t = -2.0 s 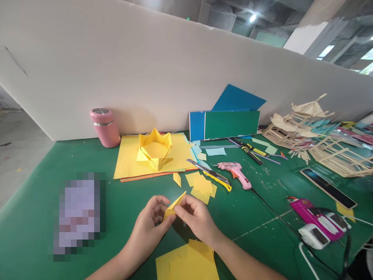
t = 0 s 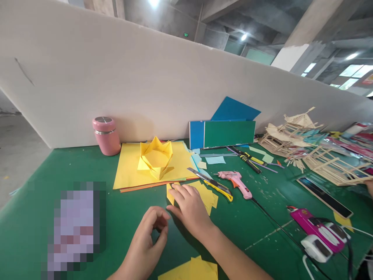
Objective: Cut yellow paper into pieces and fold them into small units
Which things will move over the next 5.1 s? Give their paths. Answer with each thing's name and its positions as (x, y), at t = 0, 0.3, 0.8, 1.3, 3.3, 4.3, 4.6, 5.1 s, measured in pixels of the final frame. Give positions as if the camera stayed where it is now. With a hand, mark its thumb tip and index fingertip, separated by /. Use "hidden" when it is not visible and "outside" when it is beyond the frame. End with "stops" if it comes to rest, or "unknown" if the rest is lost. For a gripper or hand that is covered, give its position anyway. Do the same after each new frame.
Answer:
pile of yellow paper rectangles: (189, 271) (189, 271) (189, 271) (189, 271) (207, 276) (187, 253) (187, 257) (187, 260)
left hand: (166, 227)/(169, 223) (163, 207)/(159, 199) (166, 214)/(162, 197) (164, 212)/(164, 197) outside (186, 272)/(193, 238) (182, 275)/(188, 228) (176, 262)/(190, 227)
right hand: (168, 200)/(168, 194) (172, 205)/(163, 208) (170, 193)/(171, 190) (174, 187)/(171, 185) (168, 203)/(166, 189) (190, 211)/(182, 213) (187, 219)/(179, 217) (184, 241)/(174, 212)

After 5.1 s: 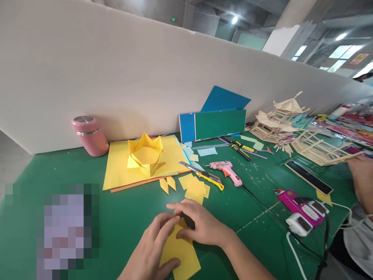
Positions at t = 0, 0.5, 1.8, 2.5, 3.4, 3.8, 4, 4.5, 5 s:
yellow paper rectangle: hidden hidden (163, 216) (172, 227) (169, 226) (171, 227) (171, 227) (172, 230) (172, 231)
pile of yellow paper rectangles: (179, 251) (185, 259) outside stops
left hand: (170, 253)/(181, 220) (171, 249)/(180, 219) (162, 211)/(158, 208) (179, 219)/(174, 210) (166, 226)/(166, 233) (166, 226)/(167, 230) (167, 227)/(169, 223) (168, 226)/(172, 225) (168, 226)/(172, 232)
right hand: (177, 234)/(165, 207) (181, 226)/(167, 211) (195, 229)/(170, 214) (179, 221)/(180, 226) (177, 221)/(188, 216) (175, 222)/(185, 224) (175, 221)/(186, 225) stops

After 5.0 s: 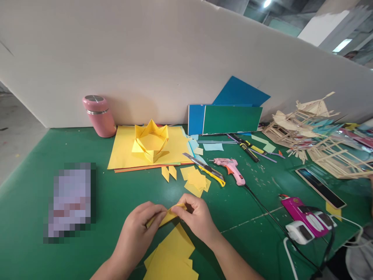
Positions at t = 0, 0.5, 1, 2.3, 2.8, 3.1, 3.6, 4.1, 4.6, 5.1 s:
yellow paper rectangle: (167, 215) (174, 214) (168, 212) (169, 209) (166, 205) (166, 203) (175, 219) (164, 206) (168, 206) (174, 212)
left hand: (164, 210)/(167, 216) (170, 221)/(172, 223) (169, 214)/(169, 210) (170, 216)/(171, 197) (167, 211)/(166, 192) (170, 216)/(167, 192) (169, 236)/(180, 211) (160, 218)/(162, 193) (163, 217)/(170, 198) (169, 220)/(168, 193)
right hand: (172, 207)/(183, 215) (172, 205)/(178, 206) (171, 203)/(177, 213) (172, 209)/(183, 223) (167, 220)/(179, 231) (168, 216)/(178, 229) (188, 191)/(193, 207) (171, 213)/(162, 200) (171, 208)/(165, 205) (175, 208)/(173, 218)

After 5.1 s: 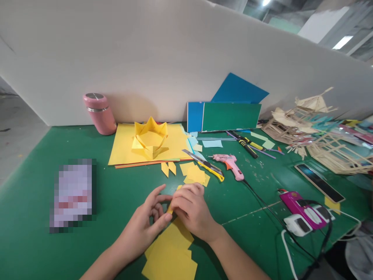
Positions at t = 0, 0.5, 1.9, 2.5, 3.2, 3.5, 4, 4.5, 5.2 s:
yellow paper rectangle: (173, 205) (170, 208) (171, 197) (171, 191) (172, 195) stops
left hand: (168, 212)/(167, 187) (174, 220)/(176, 203) (167, 202)/(167, 195) (167, 202)/(168, 197) (158, 204)/(166, 206) (162, 205)/(164, 209) (163, 206)/(165, 212) (163, 208)/(165, 215) (162, 207)/(166, 215)
right hand: (173, 200)/(172, 210) (180, 195)/(177, 204) (172, 206)/(165, 212) (169, 199)/(173, 207) (167, 206)/(173, 213) (170, 205)/(175, 212) (171, 213)/(168, 213) stops

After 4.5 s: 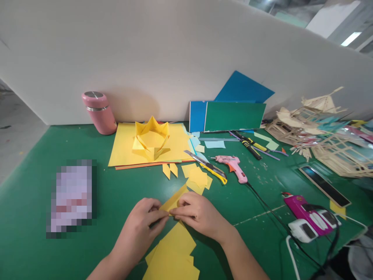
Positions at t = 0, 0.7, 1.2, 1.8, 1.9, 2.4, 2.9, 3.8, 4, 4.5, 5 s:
yellow paper rectangle: (174, 200) (175, 200) (174, 200) (174, 201) (175, 201) (183, 206) (184, 220) (185, 222) stops
left hand: (165, 212)/(167, 219) (164, 212)/(168, 219) (161, 214)/(163, 223) (162, 216)/(159, 226) (164, 215)/(159, 228) (171, 219)/(175, 214) (169, 217)/(175, 216) (167, 218)/(175, 213) stops
right hand: (174, 215)/(168, 215) (174, 214)/(169, 214) (174, 214)/(170, 215) (175, 216)/(182, 225) (177, 210)/(183, 219) (184, 200)/(173, 190) (181, 202)/(176, 198) (179, 204)/(174, 210) (180, 204)/(174, 211) (181, 204)/(174, 211) (184, 204)/(174, 208)

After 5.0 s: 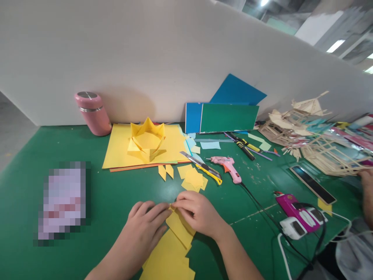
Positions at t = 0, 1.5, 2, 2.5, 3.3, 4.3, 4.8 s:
right hand: (180, 206)/(170, 209) (179, 206)/(178, 206) (179, 207)/(177, 206) (179, 208)/(176, 210) (178, 208)/(173, 211) (178, 208)/(172, 214) (179, 209)/(174, 217)

